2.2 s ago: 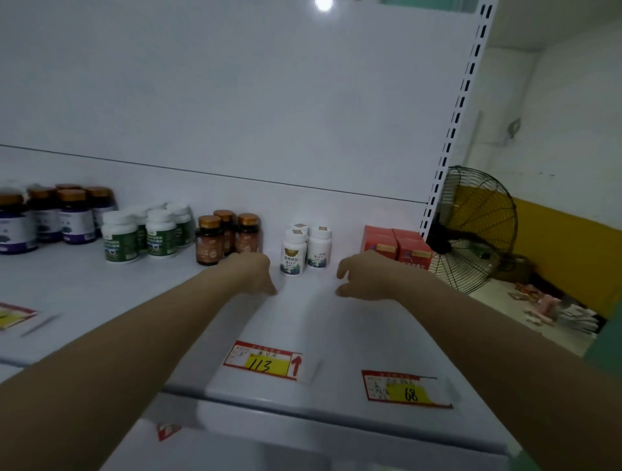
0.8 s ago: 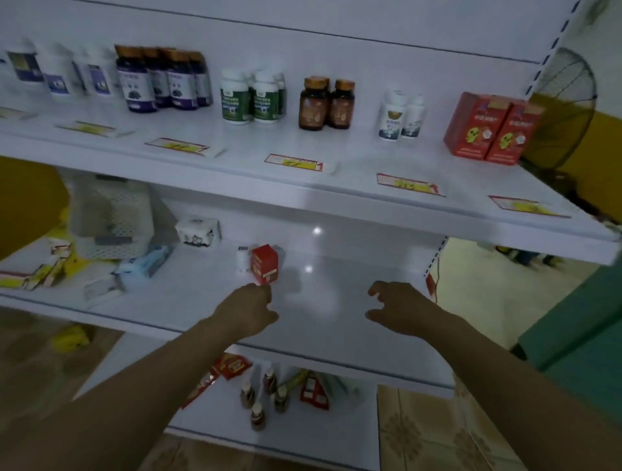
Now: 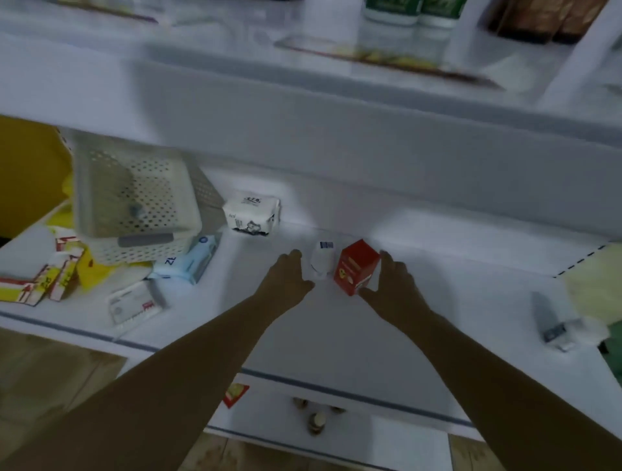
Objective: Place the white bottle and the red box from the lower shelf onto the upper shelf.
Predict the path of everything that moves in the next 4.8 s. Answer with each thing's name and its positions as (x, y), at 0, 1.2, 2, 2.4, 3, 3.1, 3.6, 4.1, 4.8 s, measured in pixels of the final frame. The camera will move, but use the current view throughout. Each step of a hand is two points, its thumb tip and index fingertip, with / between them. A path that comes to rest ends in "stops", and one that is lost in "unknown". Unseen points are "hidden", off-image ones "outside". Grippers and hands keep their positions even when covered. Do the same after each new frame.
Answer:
white bottle with thin blue stripe: (324, 255) (262, 352) hidden hidden hidden hidden outside outside outside
red box with yellow cartoon: (357, 267) (347, 362) hidden hidden hidden hidden outside outside outside
left hand: (314, 281)/(299, 253) (305, 308)/(303, 305) unknown
right hand: (356, 287)/(384, 250) (340, 308)/(338, 292) unknown

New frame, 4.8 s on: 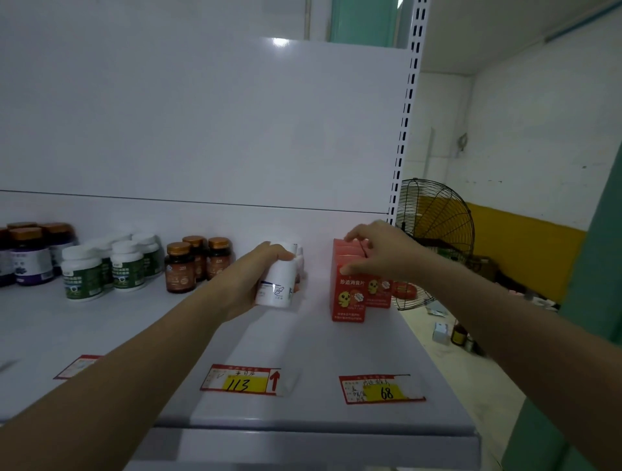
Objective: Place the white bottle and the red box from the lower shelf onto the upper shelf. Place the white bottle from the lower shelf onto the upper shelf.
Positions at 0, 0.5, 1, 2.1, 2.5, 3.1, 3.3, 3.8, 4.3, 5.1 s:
white bottle with thin blue stripe: (277, 278) (141, 303) outside outside outside outside outside stops
red box with yellow cartoon: (349, 289) (361, 285) stops
left hand: (293, 257)/(297, 254) (157, 277)/(162, 266) outside outside outside outside outside outside outside outside
right hand: (339, 270)/(342, 240) (222, 306)/(229, 278) outside outside outside outside outside outside outside unknown

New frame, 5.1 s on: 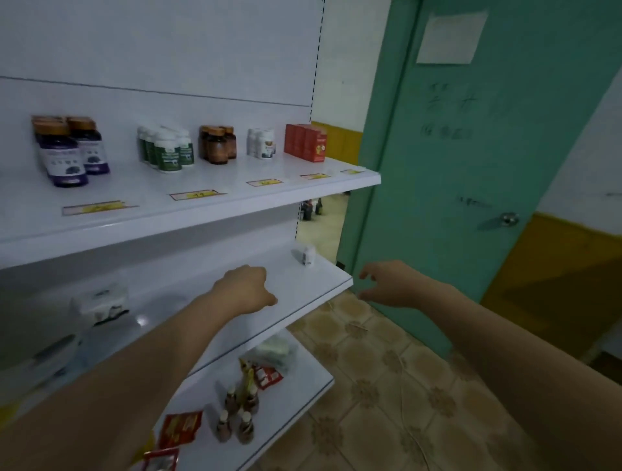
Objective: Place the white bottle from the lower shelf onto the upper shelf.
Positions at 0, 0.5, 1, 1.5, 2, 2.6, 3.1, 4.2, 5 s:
white bottle with blue picture label: (308, 255) (308, 255) (308, 255) (308, 260) (319, 246) (362, 200) (332, 159) outside outside
left hand: (279, 298)/(263, 281) (300, 271)/(285, 266) (305, 272)/(289, 270) (305, 289)/(290, 289) (307, 274)/(290, 271) (330, 243)/(306, 236) (299, 204)/(267, 194) outside outside
right hand: (356, 294)/(360, 275) (344, 272)/(343, 262) (331, 259)/(329, 250) (302, 254)/(300, 251) (314, 243)/(312, 239) (349, 192)/(349, 193) (320, 143)/(310, 143) outside outside

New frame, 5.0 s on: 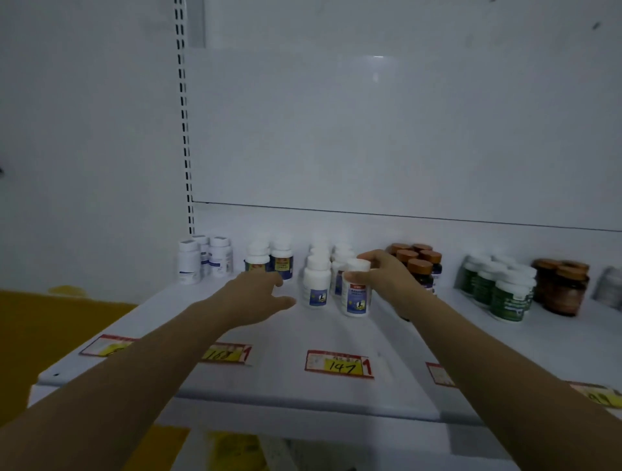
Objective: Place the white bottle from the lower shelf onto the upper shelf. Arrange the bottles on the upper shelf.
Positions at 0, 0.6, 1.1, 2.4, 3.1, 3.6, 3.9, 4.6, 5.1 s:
white bottle with blue picture label: (357, 288) (342, 286) (340, 278) stops
left hand: (297, 298)/(282, 281) (282, 303)/(274, 285) (263, 286)/(255, 280) (191, 282)/(196, 247) (181, 259)/(178, 230) (235, 284)/(238, 259) (266, 293)/(264, 264) (257, 286)/(256, 276) (280, 285)/(269, 271)
right hand: (345, 276)/(356, 262) (334, 277)/(349, 264) (328, 244)/(349, 227) (211, 268)/(220, 270) (217, 225)/(232, 219) (279, 252)/(291, 246) (278, 272)/(278, 278) (280, 265)/(287, 267) (341, 237)/(351, 229)

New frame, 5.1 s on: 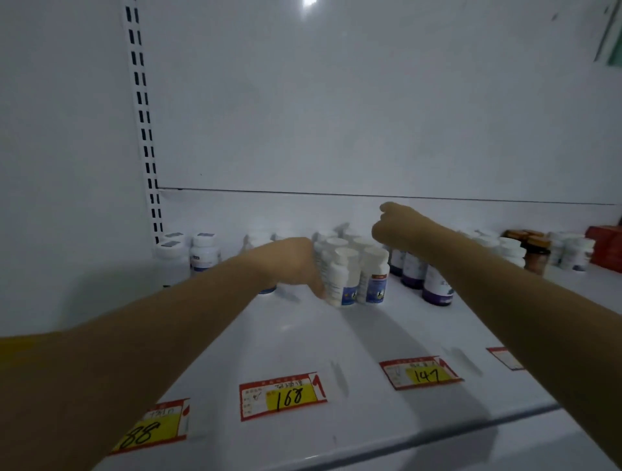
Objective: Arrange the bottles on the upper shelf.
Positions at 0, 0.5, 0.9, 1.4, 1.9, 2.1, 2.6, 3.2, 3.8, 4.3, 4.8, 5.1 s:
left hand: (328, 290)/(317, 276) (367, 302)/(345, 281) (362, 306)/(347, 284) (362, 306)/(345, 285) (482, 273)/(444, 237) (469, 309)/(444, 277) (459, 312)/(426, 282) (449, 305)/(425, 279) (446, 304)/(431, 280) (454, 306)/(423, 278) (525, 252)/(482, 195) (541, 288)/(489, 263)
right hand: (381, 225)/(382, 214) (390, 276)/(382, 271) (378, 284)/(369, 275) (381, 273)/(378, 261) (482, 231)/(470, 215) (474, 265)/(463, 256) (451, 271)/(443, 270) (450, 276)/(440, 273) (442, 269)/(439, 269) (446, 273)/(447, 275) (530, 213)/(517, 202) (548, 261)/(540, 263)

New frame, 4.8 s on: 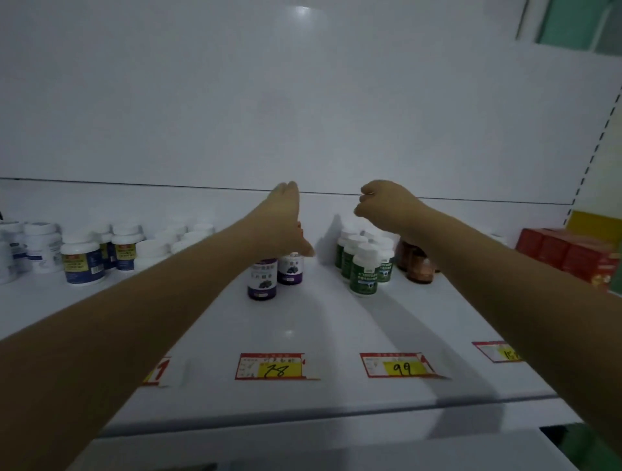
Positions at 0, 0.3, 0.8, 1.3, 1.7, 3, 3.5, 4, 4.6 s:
left hand: (318, 249)/(292, 186) (375, 294)/(341, 264) (384, 292)/(369, 275) (390, 281)/(346, 233) (449, 285)/(416, 258) (504, 278)/(483, 265) (518, 270)/(487, 244) (596, 299)/(540, 269) (599, 302)/(560, 277)
right hand: (361, 207)/(364, 196) (409, 265)/(407, 267) (399, 280)/(395, 273) (433, 260)/(427, 257) (479, 274)/(473, 264) (516, 282)/(503, 276) (551, 248)/(532, 237) outside (613, 273)/(595, 275)

